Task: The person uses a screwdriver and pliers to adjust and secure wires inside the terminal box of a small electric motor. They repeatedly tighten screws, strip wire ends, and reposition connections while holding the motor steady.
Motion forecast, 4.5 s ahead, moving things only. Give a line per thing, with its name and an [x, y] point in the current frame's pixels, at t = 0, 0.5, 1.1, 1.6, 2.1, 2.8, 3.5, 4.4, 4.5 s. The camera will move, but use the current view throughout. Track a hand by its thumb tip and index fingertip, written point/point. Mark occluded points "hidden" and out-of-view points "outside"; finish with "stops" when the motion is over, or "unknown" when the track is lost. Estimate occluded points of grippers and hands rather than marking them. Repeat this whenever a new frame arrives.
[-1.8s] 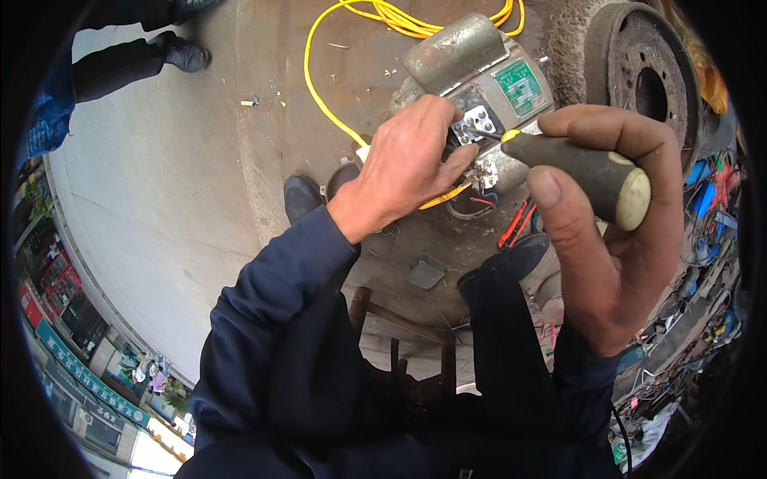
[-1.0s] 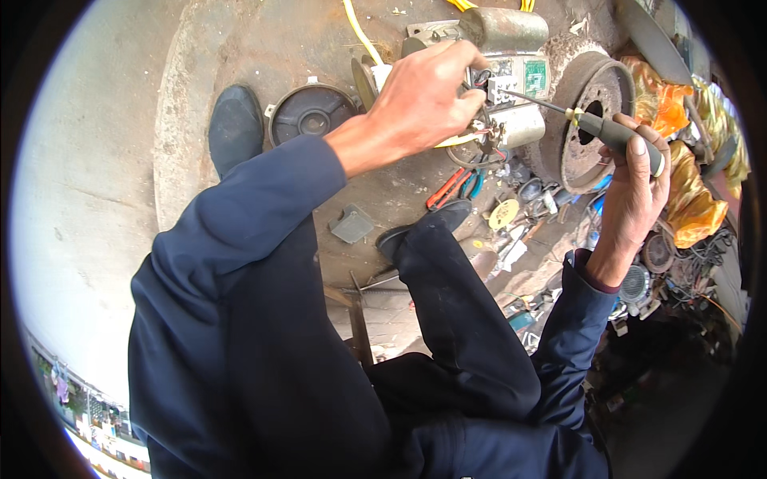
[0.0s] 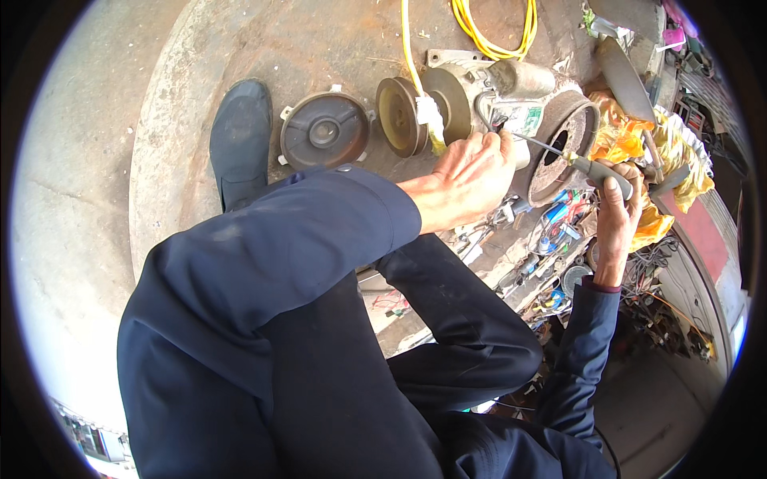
screwdriver with dark green and yellow handle: [580, 164] [579, 173] [577, 169] [570, 170] [583, 184] [582, 187] [582, 181] [588, 182] [600, 189]
left hand: [491, 173]/[500, 133] [493, 175]/[501, 134] [518, 148]/[516, 128] [497, 138]/[500, 123] [493, 133]/[495, 116] [484, 132]/[490, 114] [480, 130]/[485, 115] [474, 126]/[478, 109] [473, 124]/[477, 107]
right hand: [612, 178]/[612, 170] [599, 196]/[609, 183] [596, 192]/[609, 182] [586, 172]/[600, 178] [582, 192]/[611, 178] [574, 177]/[597, 175] [575, 170]/[607, 167] [581, 178]/[610, 172] [594, 178]/[617, 183]

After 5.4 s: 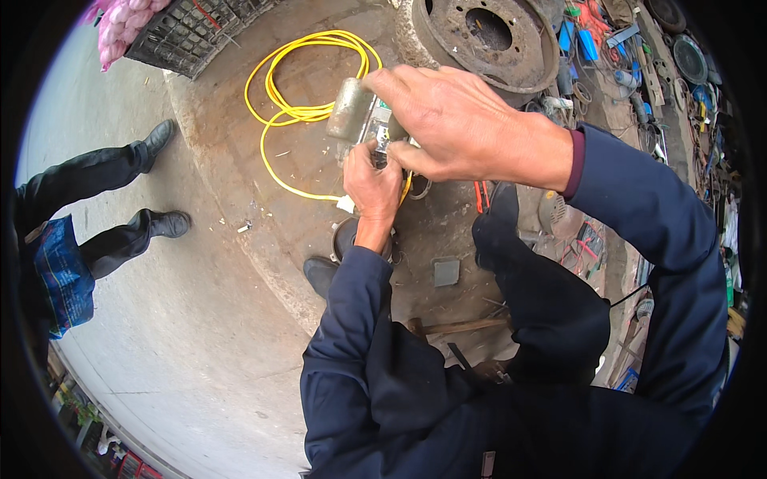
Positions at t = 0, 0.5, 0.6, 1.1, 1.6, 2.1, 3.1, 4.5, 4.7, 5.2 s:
screwdriver with dark green and yellow handle: [397, 129] hidden hidden hidden [409, 101] [451, 132] [439, 148] [475, 110] [468, 107] [452, 103]
left hand: [394, 147]/[379, 146] [394, 149]/[379, 147] [392, 150]/[377, 148] [393, 150]/[378, 148] [387, 155]/[369, 149] [335, 194]/[345, 187] [349, 183]/[362, 176] [358, 157]/[368, 152] [376, 160]/[361, 147] [394, 153]/[376, 136]
right hand: [388, 137]/[391, 99] [390, 133]/[393, 104] [396, 137]/[397, 108] [387, 133]/[389, 102] [408, 107]/[412, 77] [478, 105]/[478, 113] [464, 122]/[468, 124] [504, 112]/[511, 79] [496, 109]/[502, 76] [472, 104]/[478, 72]

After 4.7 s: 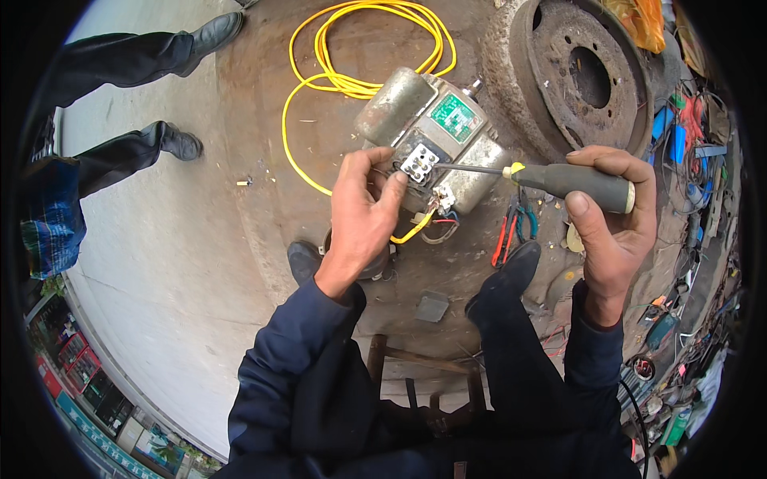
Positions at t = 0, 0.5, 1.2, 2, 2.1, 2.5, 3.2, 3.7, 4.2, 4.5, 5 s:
screwdriver with dark green and yellow handle: [539, 177] [522, 163] [510, 157] [432, 168] [414, 164] [418, 170] [423, 170] [460, 156] [443, 151] stops
left hand: [403, 176]/[392, 154] [428, 175]/[415, 148] [427, 174]/[416, 149] [429, 174]/[419, 150] [431, 172]/[419, 150] [432, 171]/[420, 152] [432, 172]/[419, 152] [427, 176]/[414, 145] [420, 180]/[409, 154] stops
right hand: [572, 199]/[599, 160] [547, 179]/[573, 142] [531, 173]/[552, 131] [472, 194]/[433, 181] [458, 182]/[435, 165] [424, 177]/[442, 150] [423, 185]/[432, 145] [465, 169]/[463, 123] [424, 156]/[450, 111] [428, 158]/[463, 115] [433, 164]/[463, 127]

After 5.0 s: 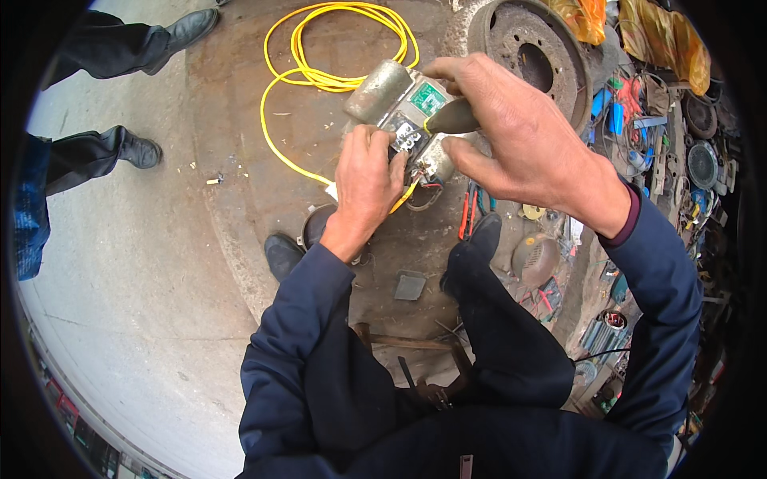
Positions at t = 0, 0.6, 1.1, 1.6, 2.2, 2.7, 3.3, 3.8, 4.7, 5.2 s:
screwdriver with dark green and yellow handle: [449, 119] [450, 120] [456, 118] [455, 114] [456, 110] [456, 113] [458, 123] [459, 119] [470, 106] [442, 133]
right hand: [439, 126]/[464, 97] [441, 124]/[466, 89] [453, 125]/[460, 87] [451, 129]/[462, 89] [451, 121]/[467, 88] [451, 119]/[463, 88] [463, 133]/[471, 92] [464, 129]/[471, 95] [462, 112]/[480, 86] [447, 149]/[454, 110]

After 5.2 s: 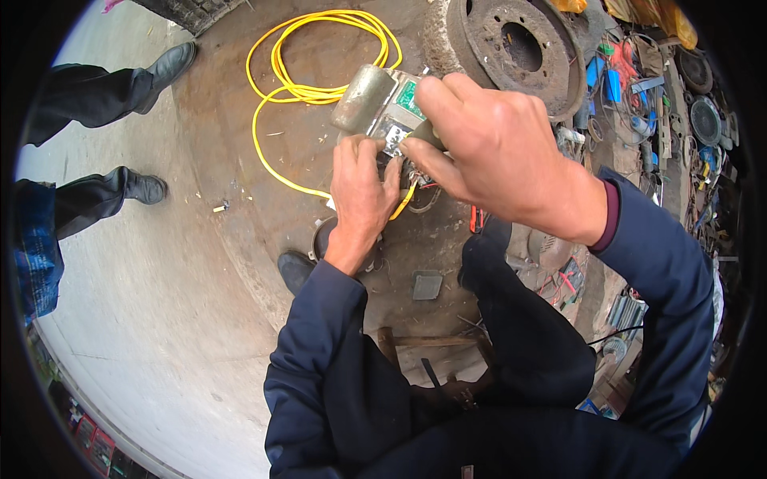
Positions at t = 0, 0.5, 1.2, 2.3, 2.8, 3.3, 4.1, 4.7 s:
screwdriver with dark green and yellow handle: [425, 134] [434, 129] [424, 125] [427, 130] [486, 83] [492, 128] [452, 205] [449, 188]
white terminal block on yellow cable: [416, 176] [416, 176] [416, 176] [416, 176] [416, 176] [415, 179] [367, 207] [392, 168]
left hand: [393, 162]/[380, 145] [394, 161]/[381, 144] [393, 161]/[380, 144] [392, 162]/[379, 145] [373, 180]/[361, 158] [410, 196]/[405, 155] [371, 217]/[352, 197] [380, 170]/[380, 166]
right hand: [435, 149]/[433, 108] [432, 136]/[444, 90] [429, 135]/[424, 89] [429, 132]/[428, 87] [504, 67]/[523, 67] [528, 107]/[517, 115] [433, 210]/[421, 190] [410, 180]/[405, 177]

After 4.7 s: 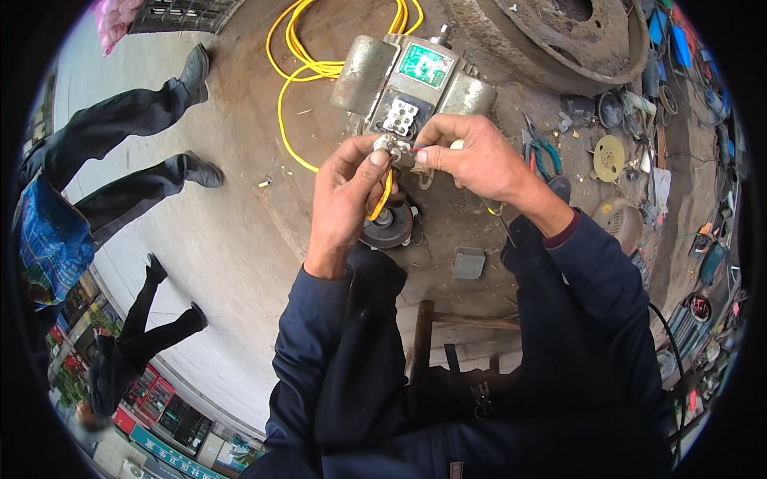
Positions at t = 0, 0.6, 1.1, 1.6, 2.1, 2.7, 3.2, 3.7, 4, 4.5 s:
screwdriver with dark green and yellow handle: [470, 165] [472, 168] [555, 101] [518, 84] [519, 174] [483, 131] hidden hidden hidden hidden
white terminal block on yellow cable: [392, 147] [393, 150] [398, 155] [400, 161] [385, 171] [397, 181] [402, 179] [404, 171] stops
small white connector on grey wire: hidden hidden [429, 154] [429, 154] [429, 154] [414, 131] [394, 90] stops
left hand: [381, 150]/[389, 144] [377, 145]/[392, 142] [379, 151]/[390, 152] [384, 157]/[397, 155] [369, 167]/[384, 162] [388, 178]/[401, 171] [393, 177]/[406, 171] [392, 169]/[408, 162] [391, 165]/[407, 160] [392, 162]/[406, 160]
right hand: [420, 158]/[419, 153] [421, 157]/[421, 156] outside outside [432, 108]/[431, 105] [404, 115]/[414, 121] [371, 84]/[372, 74] [372, 79]/[381, 66] [374, 81]/[384, 71] [394, 65]/[400, 54]

